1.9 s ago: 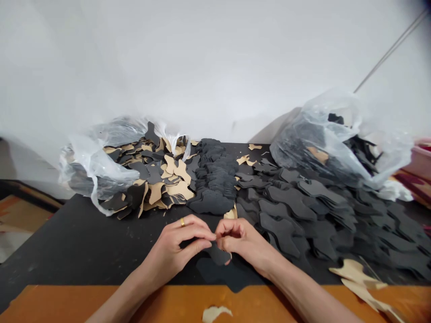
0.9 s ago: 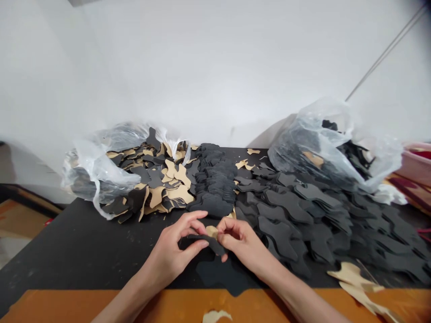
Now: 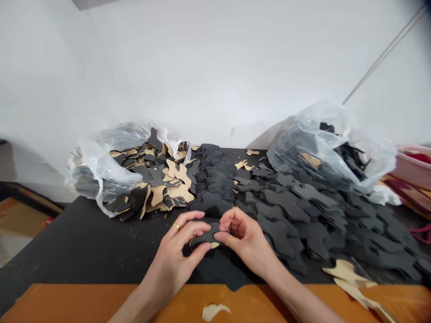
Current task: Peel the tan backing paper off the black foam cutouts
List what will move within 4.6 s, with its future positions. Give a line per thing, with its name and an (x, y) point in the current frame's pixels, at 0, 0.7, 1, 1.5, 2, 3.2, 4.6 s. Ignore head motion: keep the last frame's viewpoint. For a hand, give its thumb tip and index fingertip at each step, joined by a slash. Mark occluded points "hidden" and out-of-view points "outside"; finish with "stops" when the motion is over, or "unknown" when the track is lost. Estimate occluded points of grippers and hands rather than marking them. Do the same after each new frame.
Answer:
black foam cutout: (209, 233) (223, 264) (223, 262) (223, 259) (223, 259) (214, 268) (218, 253)
dark fabric cutout: (224, 270) hidden hidden hidden hidden hidden (207, 281)
tan backing paper: (215, 245) (221, 279) (221, 278) (221, 275) (221, 275) (217, 280) (218, 270)
left hand: (205, 242)/(210, 231) (210, 272)/(222, 264) (212, 272)/(223, 264) (213, 269)/(222, 261) (212, 269)/(222, 260) (202, 279)/(201, 262) (210, 264)/(218, 254)
right hand: (214, 235)/(224, 228) (232, 276)/(227, 270) (234, 280)/(226, 267) (235, 275)/(226, 265) (234, 277)/(226, 265) (229, 276)/(220, 266) (231, 267)/(218, 266)

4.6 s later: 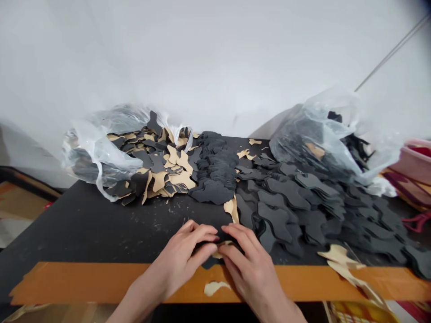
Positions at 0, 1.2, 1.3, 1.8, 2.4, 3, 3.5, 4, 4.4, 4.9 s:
black foam cutout: (220, 237) (219, 252) (220, 250) (216, 255) hidden hidden hidden hidden hidden hidden
black foam cutout: hidden hidden hidden hidden hidden (153, 171) (158, 177) (213, 214) (209, 231) (208, 234)
dark fabric cutout: hidden hidden hidden hidden hidden (205, 196) (208, 237) stops
left hand: (212, 247)/(219, 238) (207, 267)/(212, 264) (206, 265)/(213, 265) (196, 269)/(208, 266) (172, 226)/(176, 212) (146, 190)/(150, 174) (159, 180)/(149, 153) (204, 209)/(206, 208) (208, 225)/(203, 230) (206, 230)/(204, 235)
right hand: (232, 250)/(219, 249) (241, 268)/(227, 260) (240, 271)/(227, 260) (231, 262)/(226, 265) (271, 215)/(271, 201) (222, 201)/(220, 204) (215, 215)/(214, 210) (217, 211)/(215, 213) (209, 228)/(215, 215) (210, 232)/(214, 218)

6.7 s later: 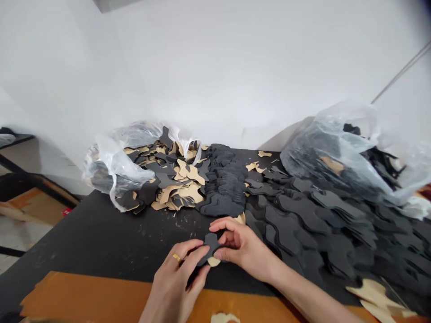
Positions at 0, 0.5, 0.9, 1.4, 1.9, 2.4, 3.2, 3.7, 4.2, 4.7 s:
black foam cutout: (209, 246) (213, 250) (213, 249) (213, 247) (212, 247) (212, 248) (212, 248) (216, 248) (216, 234) (208, 245)
tan backing paper: (214, 261) (214, 262) (215, 261) (216, 260) (215, 259) (216, 260) (216, 259) (218, 259) (215, 244) (219, 293)
left hand: (201, 263)/(209, 249) (202, 261)/(210, 252) (203, 261)/(210, 251) (203, 258)/(211, 249) (203, 258)/(211, 249) (202, 261)/(211, 249) (201, 262)/(208, 254) (210, 258)/(222, 253) (205, 240)/(214, 243) (203, 252)/(214, 250)
right hand: (215, 258)/(213, 233) (222, 259)/(220, 250) (226, 257)/(219, 253) (227, 255)/(215, 251) (227, 254)/(215, 250) (227, 255)/(214, 249) (226, 255)/(215, 252) (234, 252)/(218, 247) (228, 255)/(214, 240) (233, 290)/(239, 292)

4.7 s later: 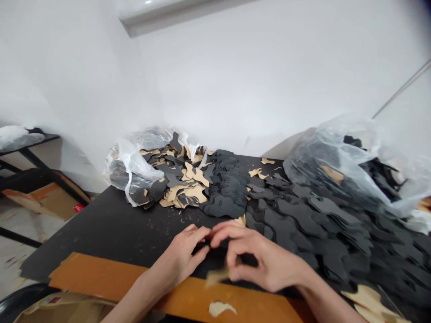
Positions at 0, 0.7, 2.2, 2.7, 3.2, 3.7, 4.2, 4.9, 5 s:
black foam cutout: (209, 238) (216, 244) (213, 246) hidden hidden hidden hidden hidden hidden
black foam cutout: hidden hidden hidden hidden (178, 186) (177, 180) (191, 200) (209, 239) (209, 239)
left hand: (204, 246)/(214, 244) (205, 255)/(212, 258) (202, 253)/(209, 227) (177, 192)/(186, 181) (177, 186)/(181, 184) (176, 175)/(178, 174) (193, 200)/(189, 197) (213, 241)/(213, 214) (213, 241)/(213, 214)
right hand: (229, 276)/(235, 277) (231, 249)/(225, 255) (227, 250)/(218, 250) (243, 209)/(240, 203) (234, 214)/(230, 204) (237, 213)/(230, 208) (236, 213)/(228, 207) (223, 222)/(217, 226) (217, 230)/(216, 230)

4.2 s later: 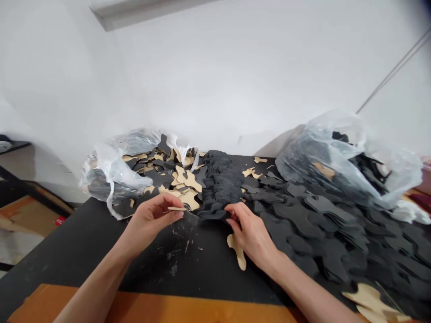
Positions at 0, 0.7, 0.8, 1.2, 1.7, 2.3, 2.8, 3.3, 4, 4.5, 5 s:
black foam cutout: (182, 211) (205, 253) (205, 253) (205, 254) (207, 252) (208, 252) (206, 248) (204, 248) (210, 259) (208, 259) (207, 262)
dark fabric cutout: (213, 215) hidden hidden hidden hidden (200, 264) (200, 264) (200, 264) hidden hidden hidden
tan backing paper: (177, 208) hidden hidden hidden hidden hidden (207, 244) (206, 244) (216, 265) (213, 271) (211, 273)
left hand: (184, 210)/(180, 207) (209, 255)/(208, 223) (209, 255)/(208, 223) (210, 256)/(210, 223) (209, 250)/(208, 227) (207, 246)/(204, 230) (205, 243)/(202, 240) (205, 239)/(207, 244) (201, 287)/(207, 272) (202, 284)/(207, 269) (199, 283)/(205, 271)
right hand: (232, 219)/(224, 213) (219, 232)/(212, 237) (213, 242)/(212, 241) (213, 247)/(214, 252) (216, 246)/(220, 254) (214, 246)/(220, 252) (217, 248)/(212, 255) (221, 246)/(211, 250) (218, 255)/(221, 257) (215, 259)/(216, 261) (216, 259)/(212, 249)

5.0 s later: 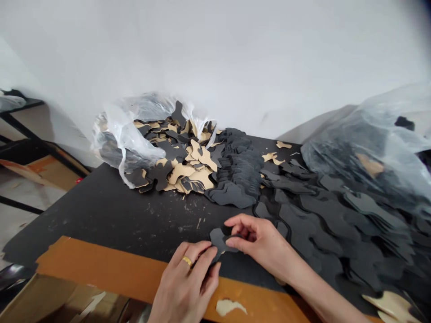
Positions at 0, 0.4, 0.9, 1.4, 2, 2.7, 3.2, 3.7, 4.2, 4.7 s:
tan backing paper: (223, 253) (222, 252) (222, 251) (222, 251) (222, 251) (222, 252) (223, 251) (223, 251) (219, 249) (217, 245)
left hand: (211, 261)/(218, 251) (211, 259)/(217, 248) (210, 258)/(218, 246) (210, 255)/(217, 244) (210, 257)/(216, 249) (209, 258)/(213, 264) (212, 257)/(217, 263) (212, 257)/(217, 260) (206, 246)/(215, 244) (210, 254)/(215, 244)
right hand: (229, 240)/(225, 229) (234, 250)/(224, 240) (235, 246)/(222, 243) (236, 246)/(220, 242) (234, 246)/(219, 242) (234, 245)/(219, 242) (240, 242)/(229, 229) (239, 234)/(232, 230) (236, 249)/(226, 252) (231, 246)/(227, 253)

